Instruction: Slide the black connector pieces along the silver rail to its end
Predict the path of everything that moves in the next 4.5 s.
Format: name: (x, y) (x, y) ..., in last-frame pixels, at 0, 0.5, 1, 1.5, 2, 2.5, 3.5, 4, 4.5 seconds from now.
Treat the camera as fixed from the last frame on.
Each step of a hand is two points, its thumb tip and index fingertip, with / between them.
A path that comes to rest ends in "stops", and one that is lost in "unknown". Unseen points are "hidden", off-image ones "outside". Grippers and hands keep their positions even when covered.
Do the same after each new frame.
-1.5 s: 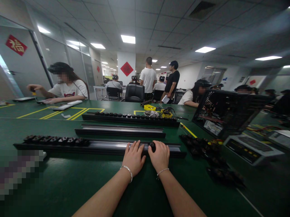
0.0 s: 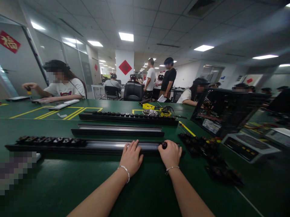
black connector piece: (164, 145) (171, 145) (177, 144) (186, 146) (194, 146) (196, 159) hidden hidden hidden
left hand: (142, 154)/(142, 149) (141, 154)/(141, 150) (141, 153)/(141, 150) (140, 153)/(140, 150) (140, 153)/(140, 150) (140, 153)/(140, 150) (141, 153)/(141, 150) (141, 153)/(141, 150) (119, 145)/(117, 135)
right hand: (162, 146)/(164, 143) (169, 146)/(171, 142) (176, 146)/(178, 143) (182, 145)/(184, 143) (191, 145)/(194, 141) (194, 162)/(195, 157) (196, 156)/(196, 151) (193, 152)/(195, 153) (183, 150)/(184, 144)

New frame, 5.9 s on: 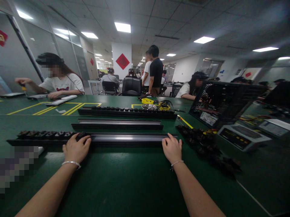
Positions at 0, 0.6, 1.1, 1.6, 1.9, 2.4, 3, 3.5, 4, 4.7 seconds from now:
black connector piece: (82, 136) (83, 137) (88, 135) (93, 136) (95, 136) (98, 136) (99, 136) (101, 136) stops
left hand: (89, 137)/(89, 136) (90, 137)/(90, 135) (94, 137)/(94, 135) (98, 138)/(99, 135) (99, 139)/(100, 135) (102, 141)/(103, 137) (104, 142)/(105, 136) (105, 142)/(106, 136) (104, 142)/(102, 133) (105, 144)/(100, 133)

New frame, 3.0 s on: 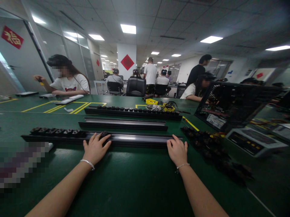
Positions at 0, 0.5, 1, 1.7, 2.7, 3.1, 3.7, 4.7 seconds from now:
black connector piece: (104, 135) (106, 135) (108, 136) (108, 135) (115, 136) (117, 136) (119, 136) (123, 136)
left hand: (109, 141)/(110, 135) (110, 141)/(110, 135) (109, 141)/(107, 132) (109, 143)/(105, 133) (112, 145)/(111, 135) (113, 145)/(112, 135) (115, 146)/(115, 136) (118, 148)/(119, 138)

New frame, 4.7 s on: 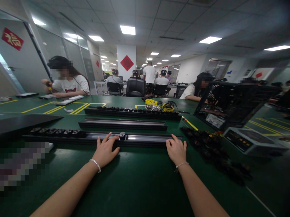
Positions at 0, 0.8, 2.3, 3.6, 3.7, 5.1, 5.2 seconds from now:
black connector piece: (122, 136) (123, 136) (127, 137) (131, 137) (131, 137) (134, 137) (134, 137)
left hand: (117, 147)/(119, 138) (117, 150)/(120, 139) (121, 151)/(125, 139) (125, 151)/(128, 139) stops
right hand: (168, 140)/(166, 143) (168, 140)/(166, 143) (166, 140)/(166, 136) (166, 140)/(165, 139) (164, 141)/(163, 137) (143, 147)/(137, 140) (144, 146)/(137, 140)

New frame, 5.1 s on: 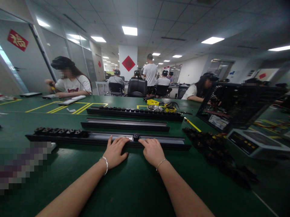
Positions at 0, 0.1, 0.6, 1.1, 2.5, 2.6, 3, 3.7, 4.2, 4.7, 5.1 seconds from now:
black connector piece: (136, 137) (136, 137) (137, 138) (138, 137) (140, 137) (140, 138) (142, 137) (145, 138) (146, 138) (148, 138) (149, 138)
right hand: (145, 147)/(139, 140) (146, 147)/(139, 140) (147, 148)/(140, 140) (148, 148)/(141, 140) (150, 150)/(143, 141) (151, 150)/(144, 140) (151, 150)/(145, 141) (150, 148)/(148, 142) (150, 147)/(149, 143) (151, 146)/(150, 143) (152, 145)/(151, 143)

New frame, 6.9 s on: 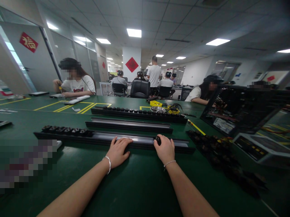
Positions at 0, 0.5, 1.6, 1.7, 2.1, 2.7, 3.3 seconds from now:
black connector piece: (158, 140) (158, 140) (163, 140) (164, 140) (165, 140) (169, 139) (173, 139)
right hand: (156, 140)/(157, 136) (157, 140)/(157, 137) (161, 140)/(162, 137) (162, 140)/(163, 137) (164, 141)/(164, 137) (167, 141)/(169, 135) (171, 141)/(173, 135)

